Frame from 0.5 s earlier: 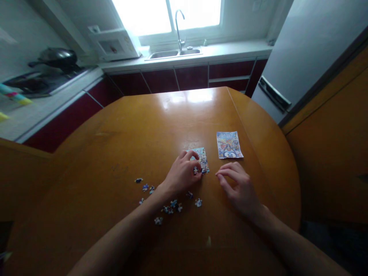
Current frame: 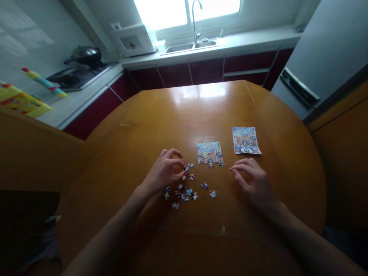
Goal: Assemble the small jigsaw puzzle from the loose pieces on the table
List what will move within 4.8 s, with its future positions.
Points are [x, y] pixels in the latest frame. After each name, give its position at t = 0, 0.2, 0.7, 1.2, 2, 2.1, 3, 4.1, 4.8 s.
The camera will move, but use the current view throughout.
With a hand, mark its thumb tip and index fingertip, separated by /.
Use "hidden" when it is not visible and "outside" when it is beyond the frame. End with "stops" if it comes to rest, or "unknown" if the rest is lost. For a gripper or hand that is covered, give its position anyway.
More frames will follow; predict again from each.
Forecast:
dark blue and white puzzle piece: [187, 169] [177, 171] [180, 170] [179, 170] [179, 170] [179, 170] [179, 170] [179, 170] hidden
pinkish multicolored puzzle piece: [178, 193] [178, 193] [178, 193] [178, 193] [200, 170] [206, 166] hidden [218, 166] [211, 166]
left hand: [184, 172]/[183, 171] [178, 173]/[176, 173] [177, 170]/[180, 169] [173, 190]/[176, 188] [197, 173]/[197, 172] [203, 168]/[204, 168] unknown

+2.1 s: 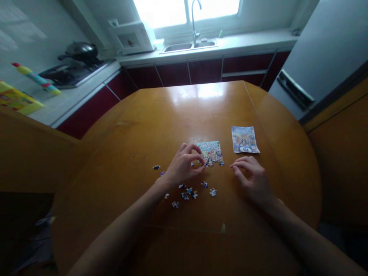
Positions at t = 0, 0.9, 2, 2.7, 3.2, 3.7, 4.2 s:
pinkish multicolored puzzle piece: [206, 164] hidden [218, 164] [211, 165] [202, 161] [203, 162] [206, 162]

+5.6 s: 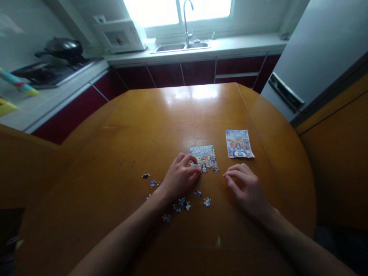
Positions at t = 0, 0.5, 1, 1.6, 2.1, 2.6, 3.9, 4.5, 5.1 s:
left hand: [199, 171]/[201, 174] [193, 170]/[201, 169] [179, 166]/[195, 163] [157, 186]/[161, 185] [156, 182]/[160, 178] [155, 183]/[161, 179] [146, 178]/[150, 175] [145, 178]/[150, 174] [142, 177]/[146, 174]

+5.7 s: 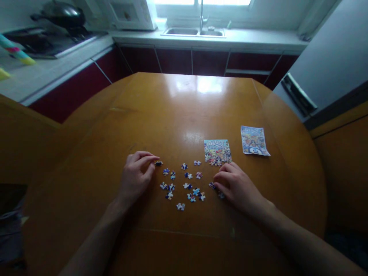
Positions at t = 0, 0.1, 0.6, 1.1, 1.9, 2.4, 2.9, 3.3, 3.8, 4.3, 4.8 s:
blue multicolored puzzle piece: [173, 175] [173, 175] [173, 175] [173, 175] [173, 175] [173, 175] [176, 181] [195, 200] [229, 162] [225, 162] [224, 163]
left hand: [156, 162]/[160, 160] [156, 162]/[160, 160] [158, 163]/[162, 161] [151, 161]/[152, 160] [163, 167]/[160, 172] [167, 172]/[168, 171] [177, 179]/[175, 180] [194, 201]/[191, 204] [179, 179]/[185, 183] [173, 174]/[179, 179] [175, 174]/[180, 180]
right hand: [216, 182]/[215, 185] [216, 181]/[216, 183] [222, 176]/[222, 181] [225, 176]/[226, 182] [226, 174]/[226, 178] [225, 174]/[225, 179] [216, 181]/[213, 182] [201, 210]/[197, 210] [232, 166]/[229, 169] [229, 164]/[226, 166] [228, 163]/[225, 166]

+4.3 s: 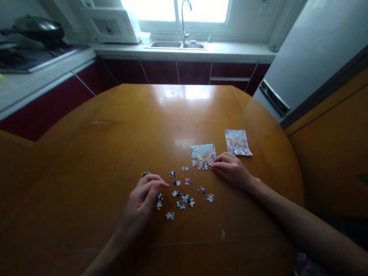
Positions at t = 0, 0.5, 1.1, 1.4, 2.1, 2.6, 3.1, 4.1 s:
left hand: [159, 184]/[166, 188] [160, 184]/[167, 189] [161, 184]/[167, 189] [161, 184]/[168, 189] [163, 182]/[168, 188] [163, 183]/[165, 187] [156, 181]/[161, 187] [140, 175]/[140, 176]
right hand: [215, 167]/[213, 170] [214, 167]/[212, 170] [215, 168]/[212, 171] [214, 168]/[211, 171] [214, 167]/[214, 170] [212, 167]/[211, 168] [212, 168]/[210, 168] [220, 164]/[219, 166]

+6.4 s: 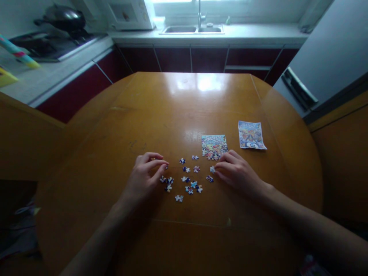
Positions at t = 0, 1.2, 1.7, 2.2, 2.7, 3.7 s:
pale blue and white puzzle piece: [213, 169] [205, 158] stops
left hand: [166, 165]/[167, 166] [166, 165]/[168, 167] [166, 165]/[167, 166] [164, 163]/[167, 161] [170, 168]/[172, 167] [173, 171]/[177, 171]
right hand: [216, 170]/[215, 173] [208, 157]/[208, 161] [214, 157]/[206, 160] [229, 145]/[218, 144] [223, 178]/[215, 178] [216, 180]/[213, 181]

